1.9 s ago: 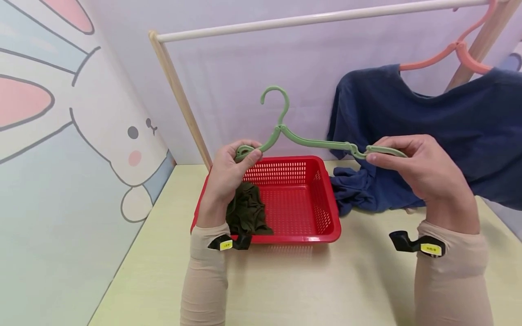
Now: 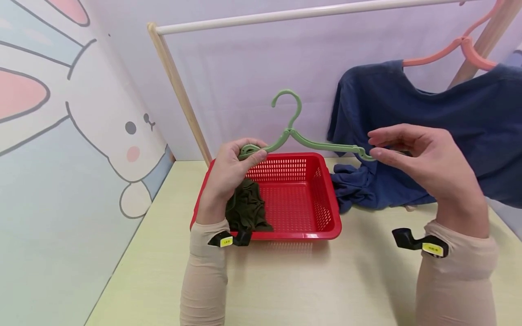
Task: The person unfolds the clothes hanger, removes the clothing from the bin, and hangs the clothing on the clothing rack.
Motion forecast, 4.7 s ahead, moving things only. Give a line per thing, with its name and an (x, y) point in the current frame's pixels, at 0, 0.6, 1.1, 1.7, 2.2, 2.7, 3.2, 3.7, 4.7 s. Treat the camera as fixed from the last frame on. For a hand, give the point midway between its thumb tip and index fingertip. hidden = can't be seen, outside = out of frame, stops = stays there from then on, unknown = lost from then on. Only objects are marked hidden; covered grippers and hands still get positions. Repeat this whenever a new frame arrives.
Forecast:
green folding clothes hanger: (289, 131) (293, 135) (295, 136) (297, 136) (302, 135) (303, 133) (304, 134) (300, 136) (305, 137)
left hand: (267, 153) (271, 154) (272, 155) (273, 155) (267, 151) (266, 149) (264, 146) (260, 143) (238, 135)
right hand: (377, 144) (364, 154) (359, 159) (360, 161) (364, 160) (365, 159) (366, 158) (362, 159) (367, 159)

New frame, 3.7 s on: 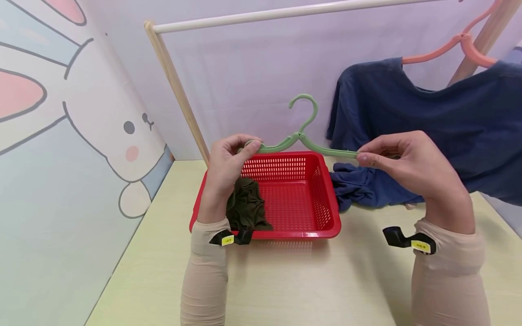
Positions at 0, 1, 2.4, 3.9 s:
green folding clothes hanger: (299, 135) (304, 136) (321, 117) (328, 115)
left hand: (259, 142) (237, 135) (239, 136) (244, 155)
right hand: (361, 158) (367, 158) (383, 147) (391, 144)

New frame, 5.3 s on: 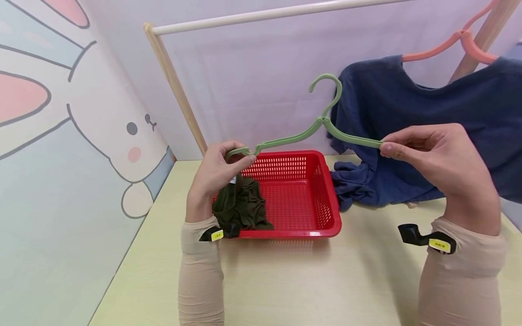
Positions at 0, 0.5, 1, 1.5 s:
green folding clothes hanger: (323, 120) (322, 124) (326, 128) (337, 137)
left hand: (252, 158) (252, 159) (255, 161) (262, 165)
right hand: (388, 145) (387, 145) (397, 127) (367, 138)

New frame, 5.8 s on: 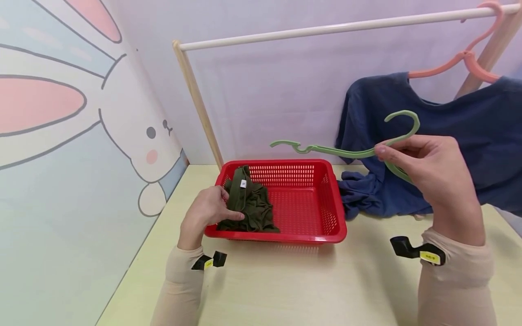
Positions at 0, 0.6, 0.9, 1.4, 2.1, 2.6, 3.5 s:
green folding clothes hanger: (378, 150) (374, 151) (375, 150) (375, 151) (376, 149) (358, 141) (305, 123)
left hand: (234, 213) (232, 212) (233, 193) (241, 175) (247, 176) stops
right hand: (382, 149) (380, 150) (380, 150) (380, 150) (382, 149) (363, 140) (306, 123)

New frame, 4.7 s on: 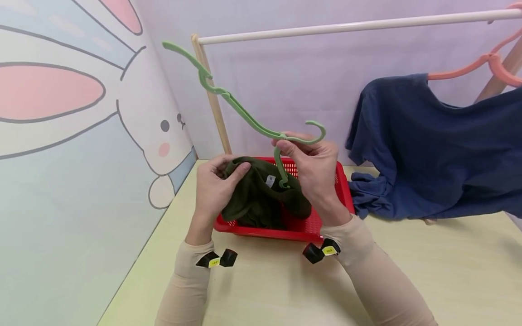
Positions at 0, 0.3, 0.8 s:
green folding clothes hanger: (281, 137) (282, 140) (289, 143)
left hand: (247, 164) (238, 159) (229, 154)

